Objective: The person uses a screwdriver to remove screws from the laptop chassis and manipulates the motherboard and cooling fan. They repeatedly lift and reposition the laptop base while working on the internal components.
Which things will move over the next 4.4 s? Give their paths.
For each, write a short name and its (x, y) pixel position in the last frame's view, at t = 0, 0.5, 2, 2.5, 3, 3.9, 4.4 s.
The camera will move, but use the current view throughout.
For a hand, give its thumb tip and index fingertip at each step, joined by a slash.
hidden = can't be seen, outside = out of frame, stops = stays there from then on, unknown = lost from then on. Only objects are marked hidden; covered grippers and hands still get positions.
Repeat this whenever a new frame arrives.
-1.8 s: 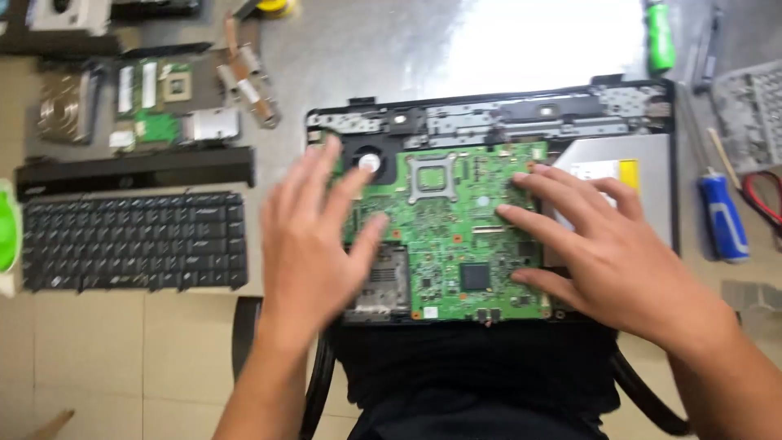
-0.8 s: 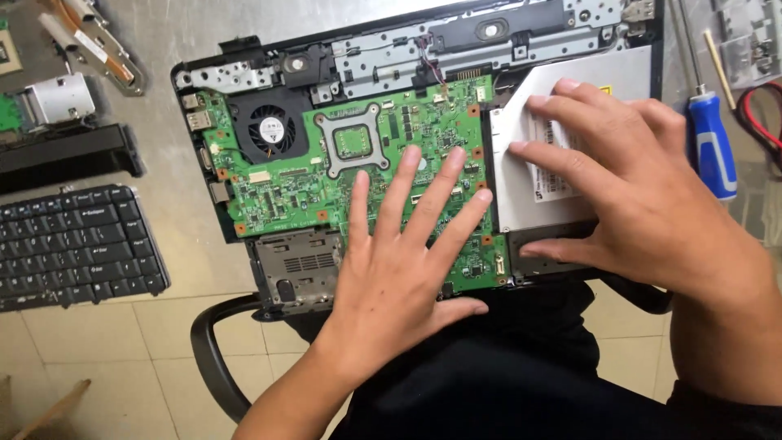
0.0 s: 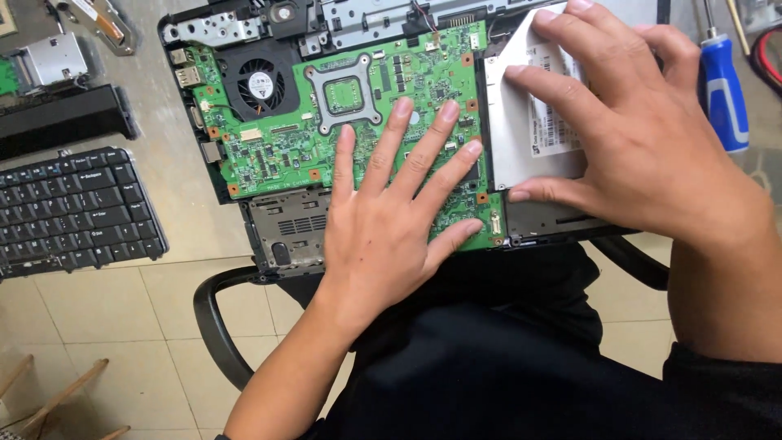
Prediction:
blue-handled screwdriver: (722, 83) (722, 83) (722, 83) (722, 83) (722, 83) (714, 91) outside
left hand: (483, 218)/(479, 139) (422, 229)/(410, 129) (325, 230)/(280, 158) (301, 222)/(259, 159) (305, 221)/(262, 158) (263, 86)/(236, 10) outside
right hand: (508, 198)/(517, 70) (485, 242)/(474, 118) (469, 243)/(411, 127) (425, 245)/(330, 129) (421, 245)/(316, 149) (689, 127)/(736, 66) outside

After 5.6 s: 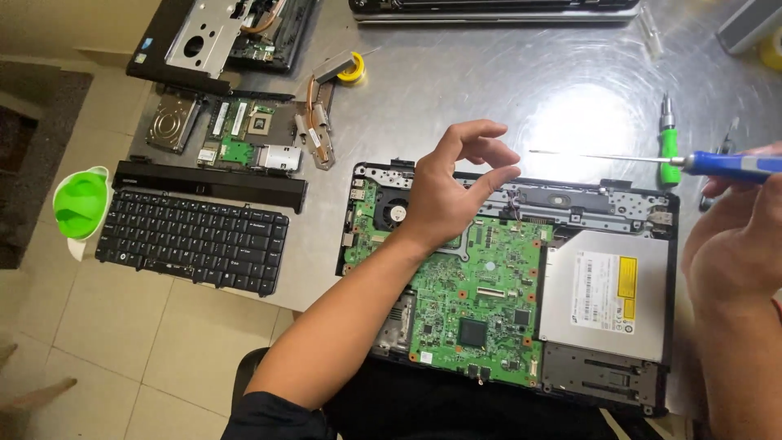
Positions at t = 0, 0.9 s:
right hand: (779, 175)/(761, 163) (746, 176)/outside

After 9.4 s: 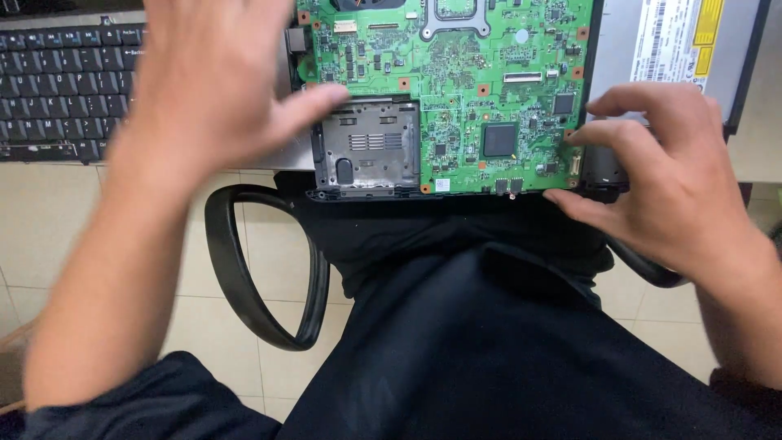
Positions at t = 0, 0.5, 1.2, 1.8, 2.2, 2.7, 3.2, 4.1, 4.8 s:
laptop base with green motherboard: (525, 59) (523, 54) (522, 47) (531, 44) (522, 52) (511, 59) (510, 62) (508, 59) (513, 64)
right hand: (552, 193)/(587, 133) (554, 196)/(622, 172) (554, 202)/(600, 192) (576, 176)/(611, 168) (606, 135)/(620, 40) (594, 143)/(587, 67) (600, 152)/(588, 53) (455, 130)/(397, 28) (456, 137)/(398, 40)

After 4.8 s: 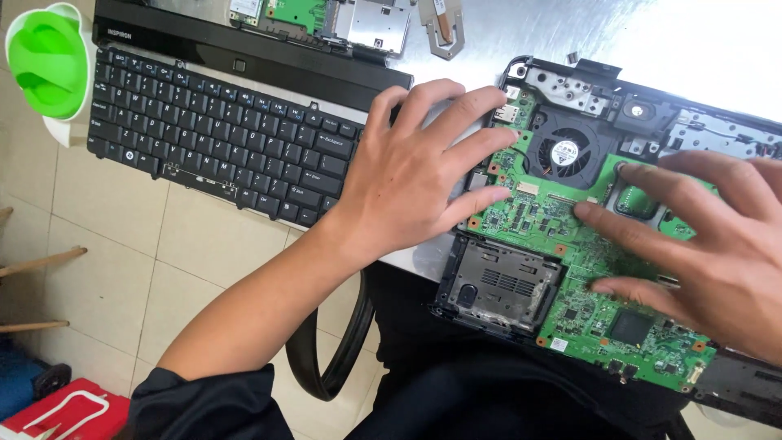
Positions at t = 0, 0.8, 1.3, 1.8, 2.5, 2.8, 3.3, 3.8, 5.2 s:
blue-handled screwdriver: hidden hidden hidden hidden hidden hidden outside outside (716, 76)
laptop base with green motherboard: (660, 244) (661, 241) (664, 242) (663, 239) (664, 238) (683, 254) (702, 260) (698, 267) (698, 267)
left hand: (507, 190)/(507, 138) (504, 195)/(512, 124) (509, 195)/(504, 134) (504, 200)/(518, 104) (534, 96)/(530, 58) (530, 96)/(528, 58) (528, 93)/(527, 50) (520, 80)/(524, 36) (511, 97)/(525, 61)
right hand: (596, 305)/(578, 208) (566, 285)/(514, 178) (571, 278)/(518, 180) (572, 273)/(522, 173) (573, 279)/(530, 177) (758, 170)/outside outside outside (717, 97)/(717, 46)

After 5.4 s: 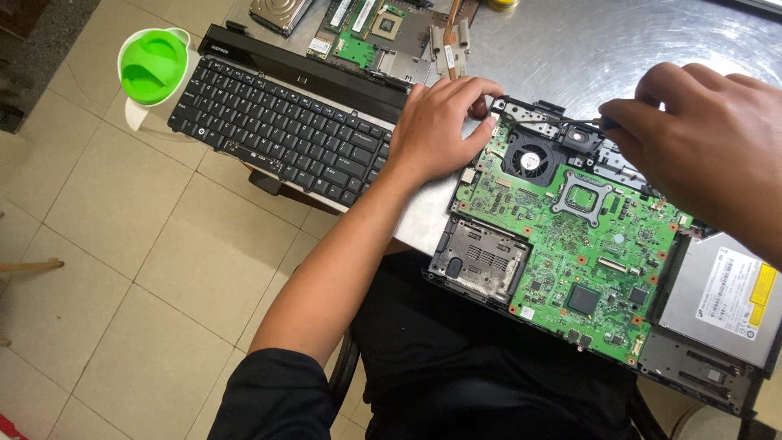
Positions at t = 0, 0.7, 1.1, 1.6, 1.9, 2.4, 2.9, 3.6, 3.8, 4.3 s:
blue-handled screwdriver: (611, 125) (633, 119) (613, 127) (601, 122) (597, 123) (580, 113) (541, 17) (595, 12) (623, 15) (606, 49)
left hand: (490, 120)/(499, 100) (486, 122)/(497, 91) (497, 130)/(501, 100) (496, 129)/(498, 117) (496, 128)/(498, 118) (497, 128)/(500, 116) (497, 128)/(501, 111) (495, 128)/(502, 112) (485, 128)/(501, 113) (482, 139)/(493, 133)
right hand: (615, 135)/(610, 105) (627, 127)/(629, 105) (620, 143)/(619, 112) (612, 135)/(619, 114) (609, 135)/(620, 119) (610, 125)/(609, 104) (514, 59)/outside (569, 20)/outside (592, 14)/outside (581, 50)/(637, 2)

